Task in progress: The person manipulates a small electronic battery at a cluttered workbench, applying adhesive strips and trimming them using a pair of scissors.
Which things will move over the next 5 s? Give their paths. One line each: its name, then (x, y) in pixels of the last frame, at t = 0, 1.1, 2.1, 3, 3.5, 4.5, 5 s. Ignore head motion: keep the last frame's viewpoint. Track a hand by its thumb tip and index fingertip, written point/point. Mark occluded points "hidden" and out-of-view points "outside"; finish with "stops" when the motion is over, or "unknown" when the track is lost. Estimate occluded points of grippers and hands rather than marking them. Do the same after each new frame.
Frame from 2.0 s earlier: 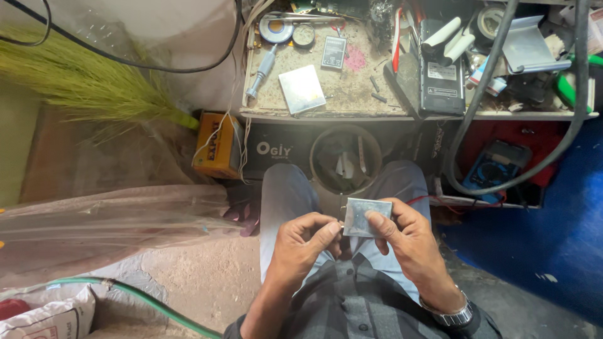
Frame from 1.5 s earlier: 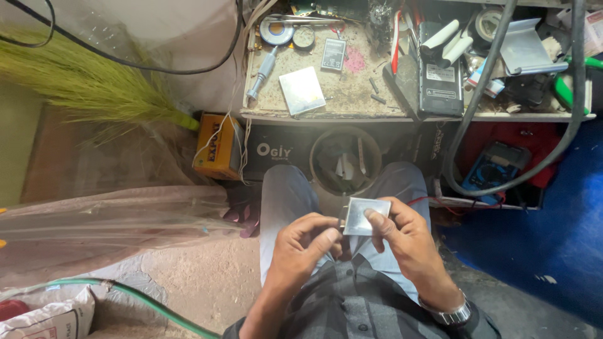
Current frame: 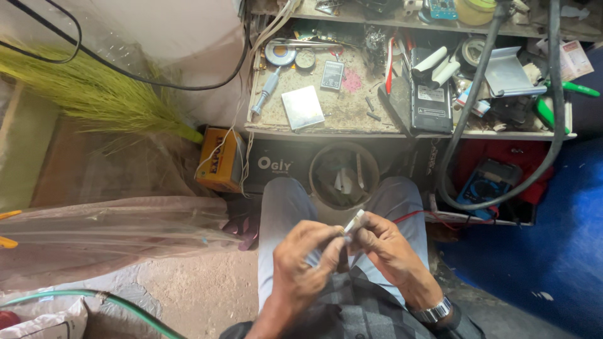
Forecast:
silver flat battery cell: (353, 225) (349, 236) (349, 242) (347, 236) (348, 239) (384, 126) (379, 113)
narrow battery circuit strip: hidden (338, 211) (339, 227) (334, 226) hidden hidden (357, 115)
left hand: (338, 241)/(338, 230) (321, 225)/(330, 223) (330, 239)/(328, 234) (328, 235)/(324, 229) (332, 228)/(328, 226) (364, 133)/(360, 125) (365, 123)/(357, 116)
right hand: (362, 232)/(348, 228) (354, 248)/(346, 248) (353, 258)/(345, 254) (351, 253)/(347, 247) (352, 251)/(354, 251) outside outside

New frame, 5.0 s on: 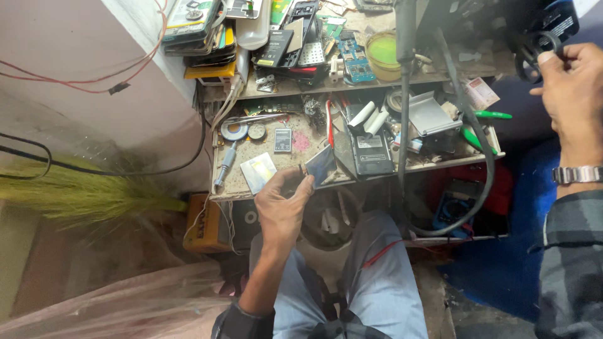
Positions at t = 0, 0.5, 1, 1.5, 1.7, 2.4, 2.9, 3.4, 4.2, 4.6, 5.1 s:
silver flat battery cell: (321, 166) (310, 162) (314, 166) (312, 166) (313, 167) (314, 168) (313, 168) (307, 166) (305, 179) (302, 182) (299, 182)
black-handled scissors: (533, 47) (562, 66) (362, 239) (340, 237) (337, 233) (331, 228) (329, 227) (347, 227) (347, 251) (345, 244) (352, 242)
left hand: (309, 177)/(303, 171) (298, 177)/(290, 167) (298, 180)/(290, 168) (297, 185)/(288, 170) (297, 188)/(289, 169) (297, 191)/(289, 177) (297, 191)/(289, 178) (292, 181)/(286, 176) (288, 192)/(281, 187) (286, 194)/(278, 187) (284, 195)/(276, 185)
right hand: (546, 56)/(558, 54) (579, 132)/(565, 122) (394, 272)/(363, 243) (352, 263)/(341, 242) (345, 260)/(339, 237) (339, 252)/(333, 230) (334, 252)/(329, 232) (369, 247)/(348, 234) (364, 273)/(352, 258) (360, 264)/(351, 252) (366, 259)/(358, 248)

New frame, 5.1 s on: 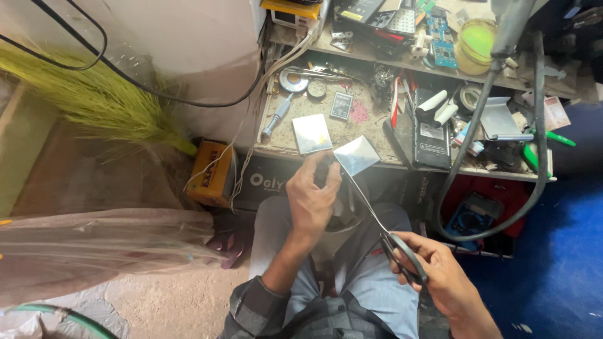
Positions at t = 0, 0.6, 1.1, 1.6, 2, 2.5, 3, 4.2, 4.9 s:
black-handled scissors: (384, 231) (379, 234) (381, 222) (471, 288) (392, 226) outside hidden hidden hidden
narrow battery circuit strip: hidden hidden hidden (236, 235) (281, 280) (262, 257) (281, 272) hidden hidden
left hand: (337, 165)/(329, 152) (334, 165)/(326, 153) (332, 166)/(328, 157) (237, 240)/(239, 228) (276, 281)/(281, 268) (255, 243)/(261, 234) (275, 261)/(278, 248) (314, 286)/(309, 282) (306, 272)/(304, 268)
right hand: (398, 251)/(385, 238) (389, 255)/(381, 238) (389, 246)/(380, 228) (484, 333)/(454, 288) (407, 270)/(421, 243) outside outside (376, 322)/(372, 323) (372, 304)/(365, 319)

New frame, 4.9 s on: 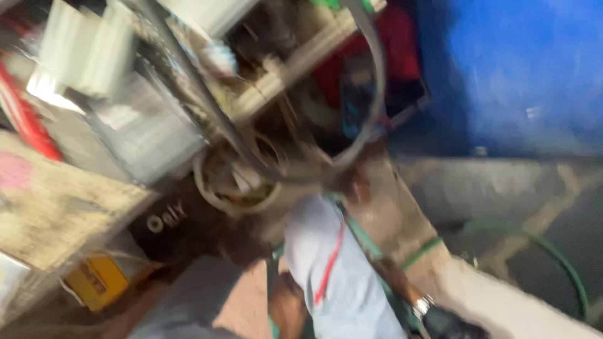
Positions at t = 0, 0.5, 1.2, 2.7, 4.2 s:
left hand: (292, 281)/(289, 277) (275, 291)/(263, 284) (272, 282)/(262, 276) (298, 274)/(293, 269) (237, 302)/(237, 294)
right hand: (369, 258)/(372, 271) (331, 243)/(333, 249) (362, 275)/(364, 275) (355, 307)/(350, 297) (180, 187)/(177, 174)

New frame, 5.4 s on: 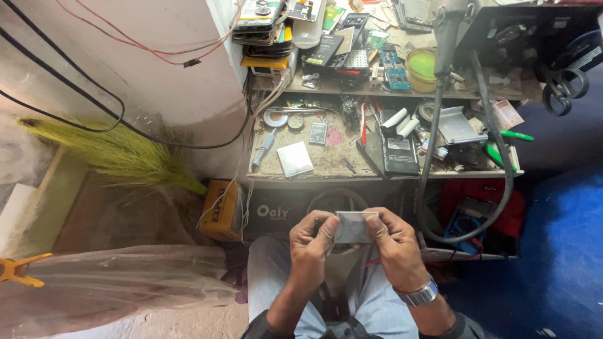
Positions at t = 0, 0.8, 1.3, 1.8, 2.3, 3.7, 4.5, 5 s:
silver flat battery cell: (355, 227) (396, 205) (391, 215) (333, 223) (290, 219) stops
narrow battery circuit strip: hidden hidden hidden (296, 252) hidden (318, 238) (356, 259) (442, 199)
curled black and white battery wrapper: (400, 121) (400, 121) (400, 121) (400, 121) (400, 121) (400, 121) (400, 121) (417, 119)
left hand: (333, 220)/(339, 226) (334, 162)/(327, 163) (323, 131)/(315, 131) (308, 247)/(311, 244) (276, 281)/(283, 269) (308, 248)/(309, 236) (345, 265)/(351, 255) (390, 130)/(405, 113)
right hand: (372, 219)/(359, 220) (419, 207)/(402, 206) (404, 217)/(390, 211) (344, 224)/(341, 220) (315, 214)/(311, 213) (333, 244)/(330, 233) (370, 262)/(371, 254) (459, 208)/(457, 199)

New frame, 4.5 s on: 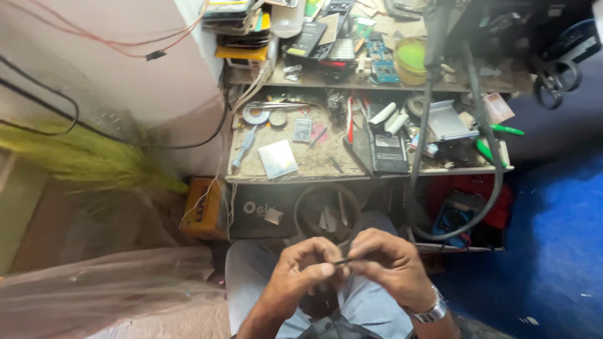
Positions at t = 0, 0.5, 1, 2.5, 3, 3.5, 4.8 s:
narrow battery circuit strip: (343, 261) (433, 194) (435, 190) (430, 178) (415, 179) (411, 191) (415, 159)
curled black and white battery wrapper: (388, 118) (398, 114) (388, 97) (316, 118) (323, 116) stops
left hand: (331, 267)/(337, 257) (378, 123)/(394, 104) (360, 98)/(363, 86) (293, 124)/(296, 99) (398, 181)/(398, 165) (401, 192)/(401, 182) (383, 142)/(366, 132)
right hand: (358, 262)/(359, 255) (450, 204)/(447, 194) (451, 199)/(450, 188) (433, 189)/(443, 182) (424, 193)/(435, 183) (419, 201)/(426, 191) (429, 167)/(424, 161)

